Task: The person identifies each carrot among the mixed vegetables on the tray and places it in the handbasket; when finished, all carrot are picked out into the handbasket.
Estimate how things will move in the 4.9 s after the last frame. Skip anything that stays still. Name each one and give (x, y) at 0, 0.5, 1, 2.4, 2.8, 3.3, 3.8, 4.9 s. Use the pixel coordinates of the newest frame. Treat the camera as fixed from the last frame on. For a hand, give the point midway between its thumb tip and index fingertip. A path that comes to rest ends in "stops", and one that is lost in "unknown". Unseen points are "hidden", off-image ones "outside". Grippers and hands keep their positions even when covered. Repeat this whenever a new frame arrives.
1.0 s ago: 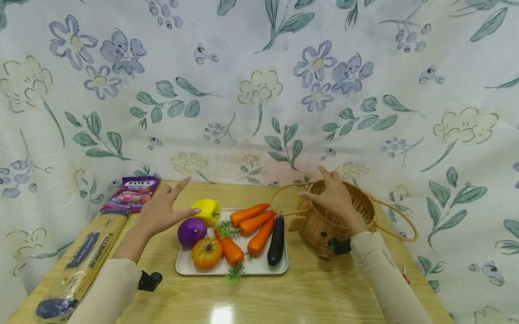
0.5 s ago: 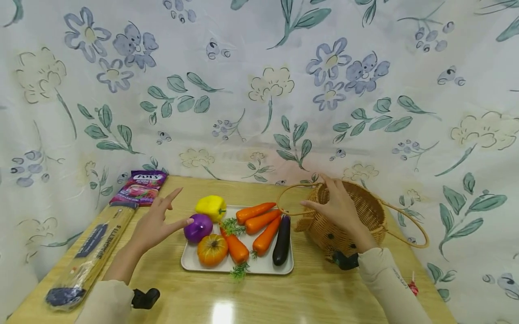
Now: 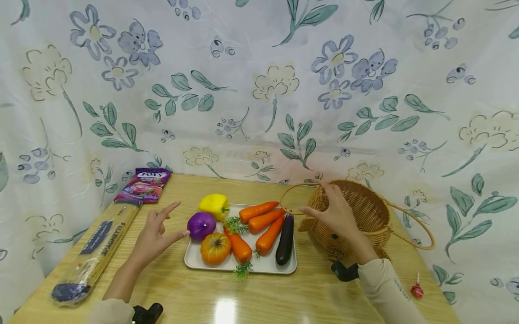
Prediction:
orange carrot with green top: (239, 246) (239, 246) (239, 246) (239, 246) (238, 244) (235, 245) (241, 244) (269, 234)
left hand: (178, 216) (177, 227) (180, 241) (186, 248) stops
right hand: (304, 193) (293, 198) (283, 203) (239, 236) (232, 244) (231, 248) (239, 246) (273, 233)

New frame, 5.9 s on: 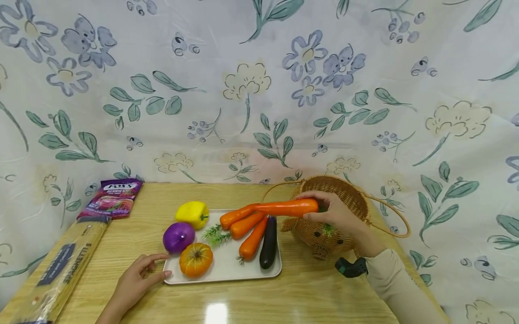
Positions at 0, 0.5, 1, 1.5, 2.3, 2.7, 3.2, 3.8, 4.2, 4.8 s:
orange carrot with green top: (289, 208) (313, 190) (337, 182) (333, 187) (322, 193) (322, 200) (321, 206) (321, 211) stops
right hand: (294, 207) (318, 190) (342, 181) (337, 184) (320, 191) (320, 198) (325, 206) (324, 206) (320, 191) (262, 212)

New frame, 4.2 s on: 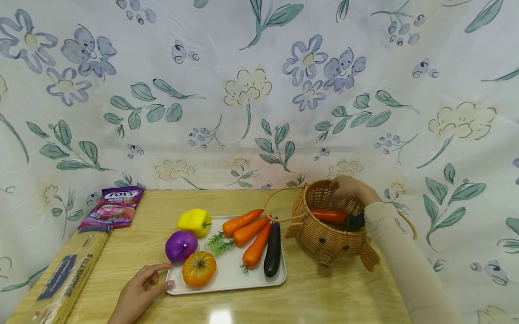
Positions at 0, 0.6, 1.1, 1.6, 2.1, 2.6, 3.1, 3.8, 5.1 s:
orange carrot with green top: (256, 248) (256, 248) (256, 248) (256, 241) (253, 245) (251, 246) (248, 249) (257, 246) (292, 217)
right hand: (323, 196) (265, 219) (242, 251) (236, 257) (237, 269) (242, 261) (248, 254) (263, 248) (298, 218)

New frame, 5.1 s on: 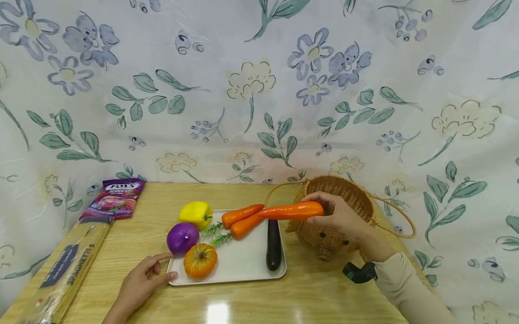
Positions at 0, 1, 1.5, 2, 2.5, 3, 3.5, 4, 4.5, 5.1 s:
orange carrot with green top: (294, 212) (332, 188) (336, 190) (327, 196) (324, 201) (323, 202) (329, 204) stops
right hand: (299, 212) (337, 189) (340, 189) (327, 195) (324, 202) (322, 201) (313, 189) (245, 219) (229, 226) (232, 239)

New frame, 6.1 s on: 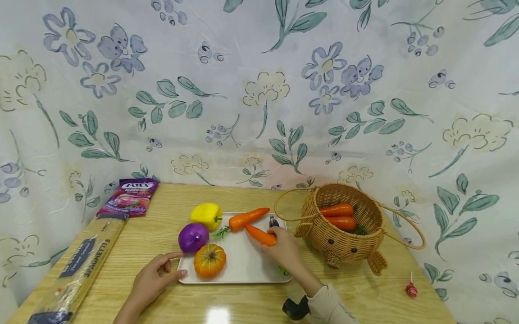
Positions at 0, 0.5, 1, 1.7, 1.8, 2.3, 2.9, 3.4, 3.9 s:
orange carrot with green top: (262, 237) (263, 232) (263, 232) (285, 221) (287, 220) (301, 214) (330, 205) (347, 200) (348, 209)
right hand: (259, 241) (262, 236) (266, 233) (281, 223) (284, 221) (300, 214) (332, 204) (350, 200) (351, 207)

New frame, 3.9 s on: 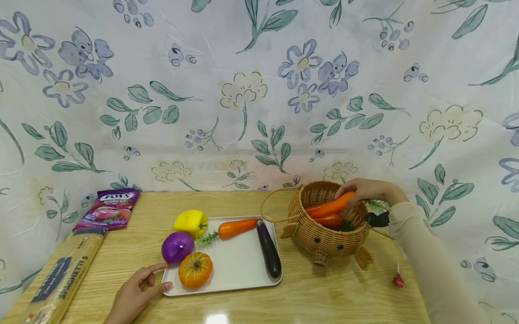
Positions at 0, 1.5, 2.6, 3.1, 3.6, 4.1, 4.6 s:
orange carrot with green top: (332, 206) (326, 221) (334, 229) stops
orange carrot with green top: (237, 228) (237, 228) (237, 228) (235, 226) (238, 230) (241, 234) (236, 239)
right hand: (336, 204) (322, 227) (239, 217) (211, 227) (214, 237) (218, 250) (229, 250)

